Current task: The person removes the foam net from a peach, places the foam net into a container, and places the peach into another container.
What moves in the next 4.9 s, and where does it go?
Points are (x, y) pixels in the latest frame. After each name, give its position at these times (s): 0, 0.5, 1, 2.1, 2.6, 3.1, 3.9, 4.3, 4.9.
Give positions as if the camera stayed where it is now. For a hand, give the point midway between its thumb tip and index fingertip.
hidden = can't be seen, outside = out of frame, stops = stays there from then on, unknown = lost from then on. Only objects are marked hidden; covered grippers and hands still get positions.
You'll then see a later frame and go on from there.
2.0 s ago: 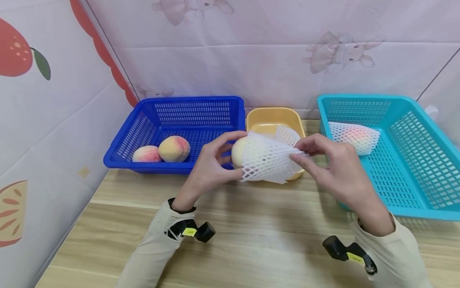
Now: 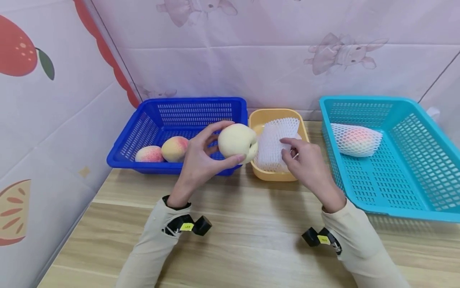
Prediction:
pale yellow peach: (238, 143) (239, 144) (241, 147) (242, 149) (224, 145) (215, 143) (205, 132) stops
left hand: (234, 140) (235, 142) (239, 144) (239, 145) (221, 141) (213, 140) (203, 128) stops
right hand: (279, 145) (281, 153) (275, 157) (268, 140) (250, 142) (240, 143) stops

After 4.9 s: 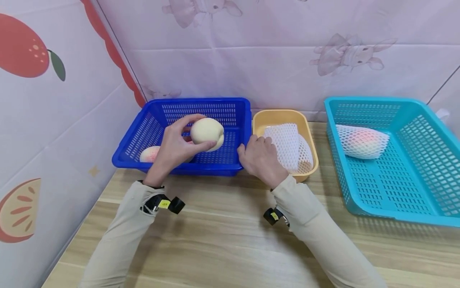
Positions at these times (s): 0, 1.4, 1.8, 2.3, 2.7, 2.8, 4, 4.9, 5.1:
pale yellow peach: (207, 134) (207, 143) (208, 147) (209, 150) (210, 152) stops
left hand: (206, 130) (209, 141) (210, 146) (211, 148) (211, 151) (211, 151) (214, 144) (254, 137) (273, 142)
right hand: (244, 145) (244, 145) (244, 145) (244, 145) (244, 145) (244, 145) (244, 145) (288, 125) (305, 120)

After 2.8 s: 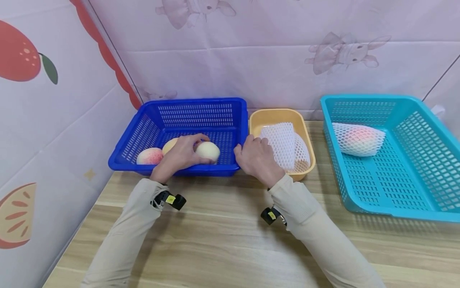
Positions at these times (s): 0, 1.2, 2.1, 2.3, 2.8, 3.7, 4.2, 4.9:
left hand: (208, 152) (211, 144) (250, 137) (269, 141) (309, 157) (342, 180) (343, 183) (343, 185)
right hand: (241, 145) (241, 145) (285, 124) (301, 119) (345, 124) (361, 141) (357, 140) (355, 137)

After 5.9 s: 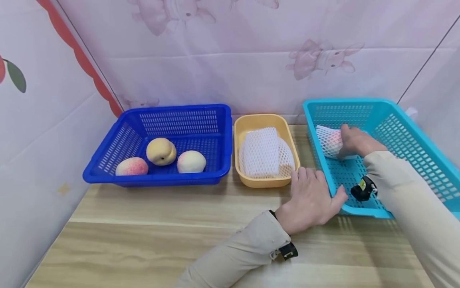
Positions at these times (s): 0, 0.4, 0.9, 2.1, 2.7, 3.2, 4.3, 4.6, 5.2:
pink and cream peach: (339, 142) (340, 143) (343, 136) (321, 130) (279, 173) (267, 207) (256, 212) (255, 210) (264, 183)
white foam net: (331, 142) (331, 142) (335, 136) (321, 129) (279, 174) (267, 208) (251, 212) (251, 209) (257, 183)
left hand: (327, 189) (327, 188) (329, 188) (298, 131) (268, 173) (259, 206) (226, 218) (222, 211) (236, 182)
right hand: (337, 140) (336, 141) (340, 138) (312, 131) (277, 174) (264, 204) (253, 213) (254, 212) (261, 187)

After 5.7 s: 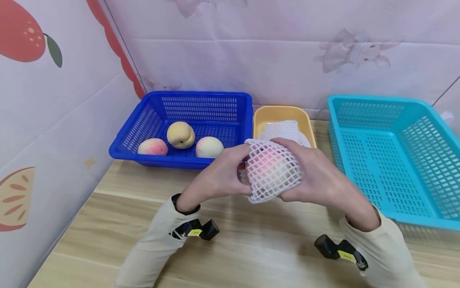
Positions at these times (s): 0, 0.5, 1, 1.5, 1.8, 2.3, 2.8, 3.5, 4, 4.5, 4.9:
pink and cream peach: (272, 170) (260, 161) (260, 162) (256, 160) (250, 154) (234, 142) (225, 134) (226, 135) (224, 135) stops
white foam net: (272, 170) (270, 159) (269, 162) (270, 160) (272, 155) (285, 147) (291, 130) (293, 141) stops
left hand: (256, 176) (250, 167) (250, 171) (249, 160) (247, 153) (232, 142) (223, 134) (224, 134) (223, 134) stops
right hand: (270, 168) (284, 160) (278, 159) (287, 156) (291, 153) (303, 140) (302, 133) (288, 149) (279, 152) (278, 158) (280, 154)

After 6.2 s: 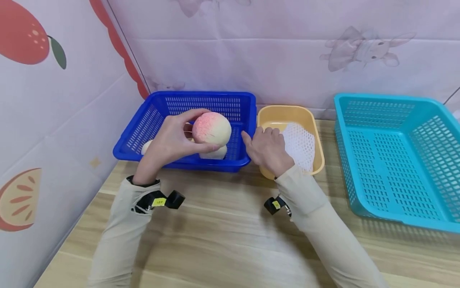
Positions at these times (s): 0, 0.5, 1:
pink and cream peach: (212, 131) (207, 125) (225, 122)
left hand: (211, 130) (207, 124) (223, 123)

